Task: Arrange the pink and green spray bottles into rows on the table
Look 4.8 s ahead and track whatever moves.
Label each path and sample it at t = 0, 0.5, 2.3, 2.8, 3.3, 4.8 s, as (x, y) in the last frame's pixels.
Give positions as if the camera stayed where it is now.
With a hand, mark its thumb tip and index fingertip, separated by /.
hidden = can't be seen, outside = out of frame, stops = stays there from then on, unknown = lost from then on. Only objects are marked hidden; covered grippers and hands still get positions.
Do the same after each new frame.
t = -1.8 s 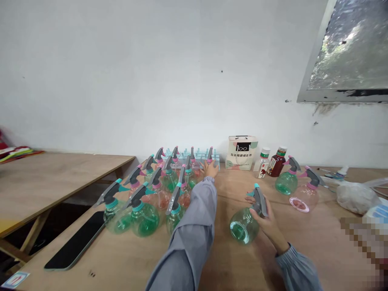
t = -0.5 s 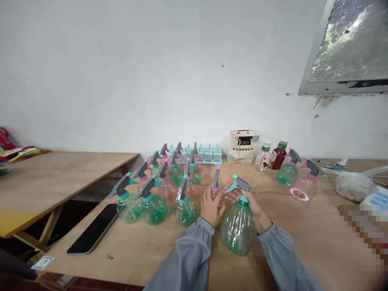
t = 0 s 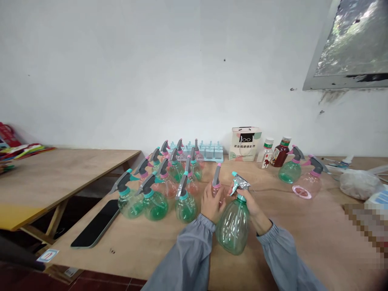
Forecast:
green spray bottle: (235, 220) (237, 216) (339, 214) (332, 202) (335, 204) (335, 204)
pink spray bottle: (216, 190) (215, 190) (215, 190) (215, 189) (221, 189) (244, 211)
green spray bottle: (186, 204) (186, 204) (186, 204) (186, 204) (186, 204) (210, 196)
left hand: (221, 199)/(223, 187) (221, 199)/(222, 186) (221, 198)/(222, 186) (221, 198)/(222, 185) (227, 201)/(230, 187) (215, 196)/(207, 186)
right hand: (235, 189)/(231, 188) (239, 188)/(237, 184) (338, 196)/(343, 194) (329, 182)/(334, 187) (337, 201)/(358, 196) (242, 190)/(238, 183)

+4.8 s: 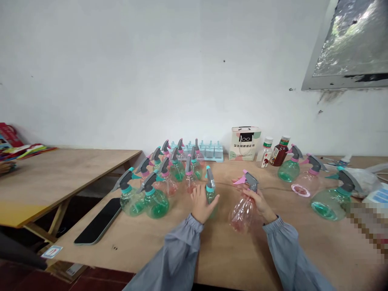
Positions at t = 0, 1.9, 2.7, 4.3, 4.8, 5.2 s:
pink spray bottle: (244, 209) (239, 213) (261, 214) (365, 233) stops
green spray bottle: (210, 195) (210, 191) (211, 191) (211, 193) (229, 205) (230, 207)
left hand: (215, 195)/(207, 184) (216, 194)/(207, 181) (217, 195)/(208, 181) (218, 197)/(210, 183) (222, 206)/(217, 186) (191, 181)/(179, 171)
right hand: (242, 189)/(238, 181) (241, 191)/(237, 187) (270, 191)/(262, 189) unknown

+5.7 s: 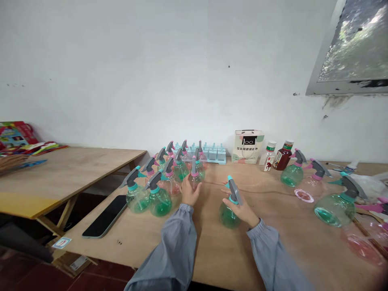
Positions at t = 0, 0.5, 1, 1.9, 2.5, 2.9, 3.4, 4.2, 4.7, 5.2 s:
green spray bottle: (230, 209) (231, 208) (234, 207) (233, 214) (233, 214) (234, 211) (264, 191) (273, 183) (274, 171) (272, 171)
pink spray bottle: (194, 181) (204, 190) (205, 191) (205, 191) (205, 190) (206, 191) (206, 190) (205, 190) (206, 191) (215, 193)
left hand: (200, 183)/(190, 174) (211, 193)/(202, 182) (213, 194)/(204, 182) (213, 194)/(205, 182) (213, 195)/(205, 182) (213, 195)/(205, 182) (213, 195)/(205, 182) (213, 195)/(205, 183) (213, 195)/(206, 183) (219, 201)/(212, 187)
right hand: (223, 199)/(223, 181) (230, 192)/(227, 186) (247, 182)/(236, 181) (243, 186)/(234, 188) (244, 187)/(233, 186) (246, 185)/(238, 185) (267, 178)/(267, 176) (265, 187)/(283, 185) (265, 175)/(286, 176) (252, 186)/(254, 182)

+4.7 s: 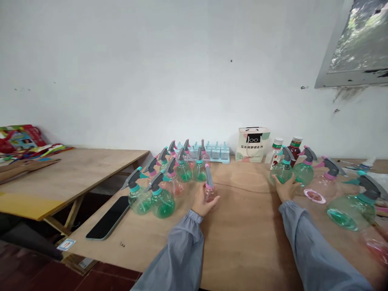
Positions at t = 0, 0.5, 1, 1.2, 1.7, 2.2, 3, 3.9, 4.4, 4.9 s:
pink spray bottle: (210, 192) (219, 194) (238, 209) (242, 209) (247, 218) (248, 222) (247, 223) (264, 199) (301, 190) hidden
green spray bottle: (200, 170) (200, 170) (200, 170) (201, 168) (209, 184) (212, 186) stops
left hand: (217, 196)/(209, 183) (223, 202)/(216, 188) (206, 174)/(202, 167) (206, 168)/(196, 158) (214, 189)/(204, 178) (217, 191)/(207, 178) stops
right hand: (271, 174)/(294, 174) (258, 186)/(260, 182) (234, 195)/(236, 180) (240, 192)/(238, 180) (250, 187)/(239, 187) (251, 188)/(241, 191) (252, 191)/(245, 191) (277, 181)/(271, 181) (304, 173)/(305, 173) unknown

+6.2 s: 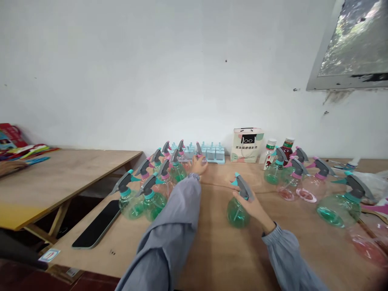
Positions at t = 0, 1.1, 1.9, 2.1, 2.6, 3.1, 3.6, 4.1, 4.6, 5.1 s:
green spray bottle: (238, 208) (232, 213) (231, 211) (232, 212) (235, 211) (305, 210) (311, 205) stops
pink spray bottle: (200, 159) (200, 192) (200, 192) (200, 192) (200, 192) (199, 192) (199, 192) (207, 194) (228, 209) (231, 210)
left hand: (206, 164)/(205, 158) (208, 199)/(208, 189) (208, 200)/(208, 188) (208, 200)/(208, 188) (208, 200)/(208, 188) (208, 199)/(208, 188) (208, 199)/(208, 188) (216, 207)/(217, 192) (227, 236)/(233, 216) (155, 197)/(141, 194)
right hand: (232, 192)/(230, 181) (232, 185)/(228, 188) (234, 183)/(227, 181) (237, 181)/(232, 183) (242, 179)/(236, 182) (306, 188)/(310, 184) (312, 183)/(317, 183) unknown

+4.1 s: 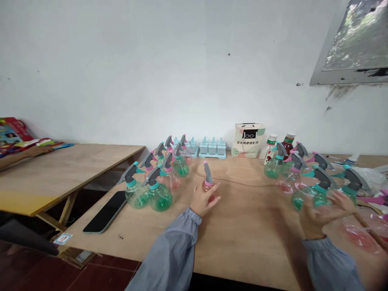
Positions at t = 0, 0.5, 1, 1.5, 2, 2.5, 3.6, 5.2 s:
pink spray bottle: (209, 186) (229, 199) (232, 200) (236, 203) (233, 205) (232, 206) (232, 207) hidden
green spray bottle: (159, 194) (159, 194) (157, 195) (199, 188) (202, 188) hidden (202, 189) (202, 189)
left hand: (217, 198)/(218, 185) (228, 224)/(233, 206) (159, 188)/(146, 185) (204, 185)/(196, 176) (208, 188)/(199, 179) unknown

